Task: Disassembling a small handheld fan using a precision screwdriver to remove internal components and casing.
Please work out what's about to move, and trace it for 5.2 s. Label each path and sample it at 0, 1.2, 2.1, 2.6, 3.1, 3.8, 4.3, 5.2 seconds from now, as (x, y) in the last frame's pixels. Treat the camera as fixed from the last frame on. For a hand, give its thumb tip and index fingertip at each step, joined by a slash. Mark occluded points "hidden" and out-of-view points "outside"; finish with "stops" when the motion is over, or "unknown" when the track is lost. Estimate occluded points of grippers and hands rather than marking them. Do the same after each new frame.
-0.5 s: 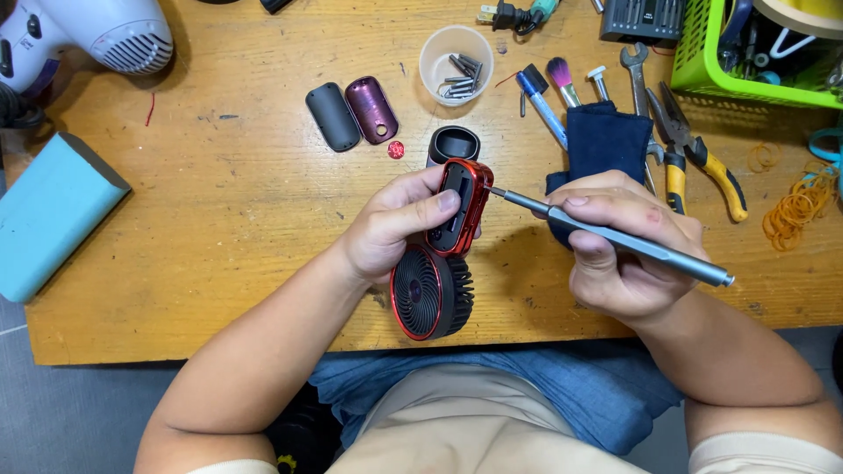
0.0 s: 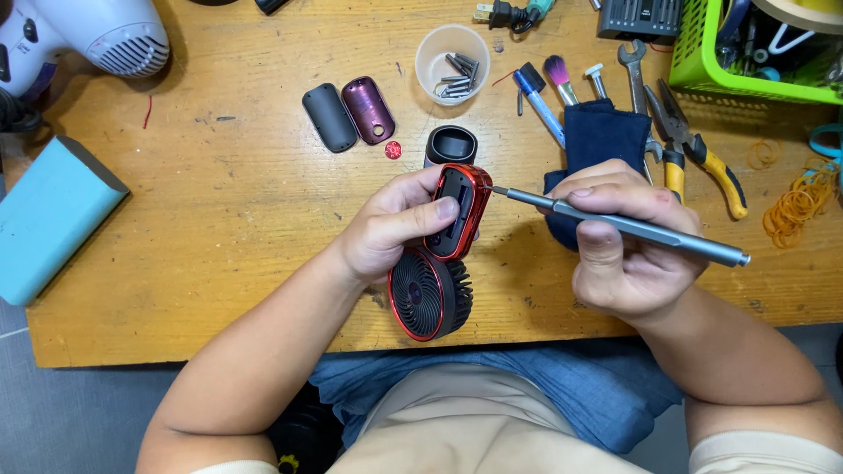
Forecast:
black and red handheld fan: (439, 258) (456, 268) (466, 265) (476, 281) (460, 260) (435, 209) (451, 204) (459, 219)
gray precision screwdriver: (622, 225) (527, 211) (608, 131) (465, 40) (486, 97) (571, 212) (574, 243) (613, 203)
red metallic trim frame: (457, 211) (476, 217) (517, 182) (444, 113) (389, 99) stops
red metallic trim frame: (477, 208) hidden hidden hidden hidden (441, 153) (433, 154) (462, 167)
left hand: (453, 209)/(477, 194) (487, 218)/(499, 199) (476, 191)/(502, 220) (501, 241)/(505, 238) (452, 208)/(480, 195) (408, 159)/(431, 126) (438, 191)/(433, 148) (459, 206)/(461, 164)
right hand: (585, 220)/(579, 196) (489, 276)/(500, 227) (543, 167)/(585, 151) (429, 68)/(429, 62) (455, 114)/(439, 77) (547, 218)/(535, 182) (549, 248)/(547, 211) (561, 190)/(558, 171)

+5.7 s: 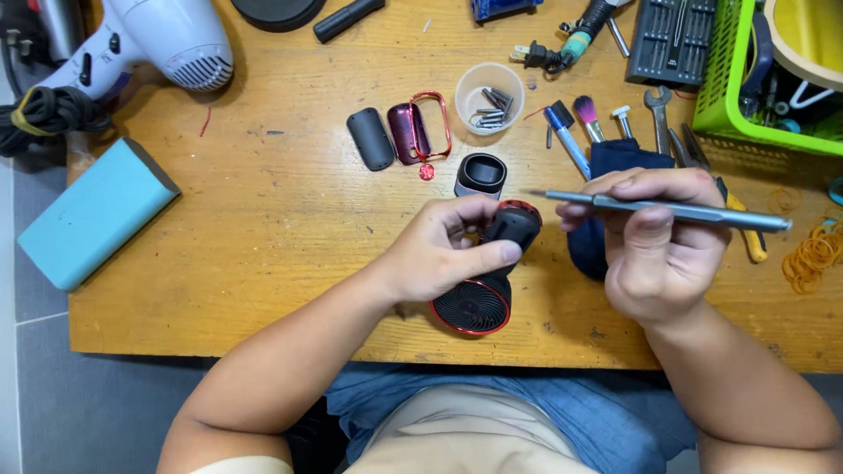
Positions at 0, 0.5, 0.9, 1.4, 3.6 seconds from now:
black and red handheld fan: (490, 270) (486, 286) (491, 288) (486, 281) (470, 332)
gray precision screwdriver: (663, 209) (571, 211) (574, 209) (636, 167) outside
red metallic trim frame: (516, 217) (508, 239) (512, 237) (555, 205) (410, 120)
left hand: (514, 252)/(518, 230) (520, 278)/(513, 253) (523, 283)/(529, 248) (515, 266)/(527, 228) (529, 336)/(513, 324)
right hand: (650, 209)/(629, 193) (540, 229)/(546, 215) (536, 221)/(545, 208) (597, 169)/(616, 160) outside

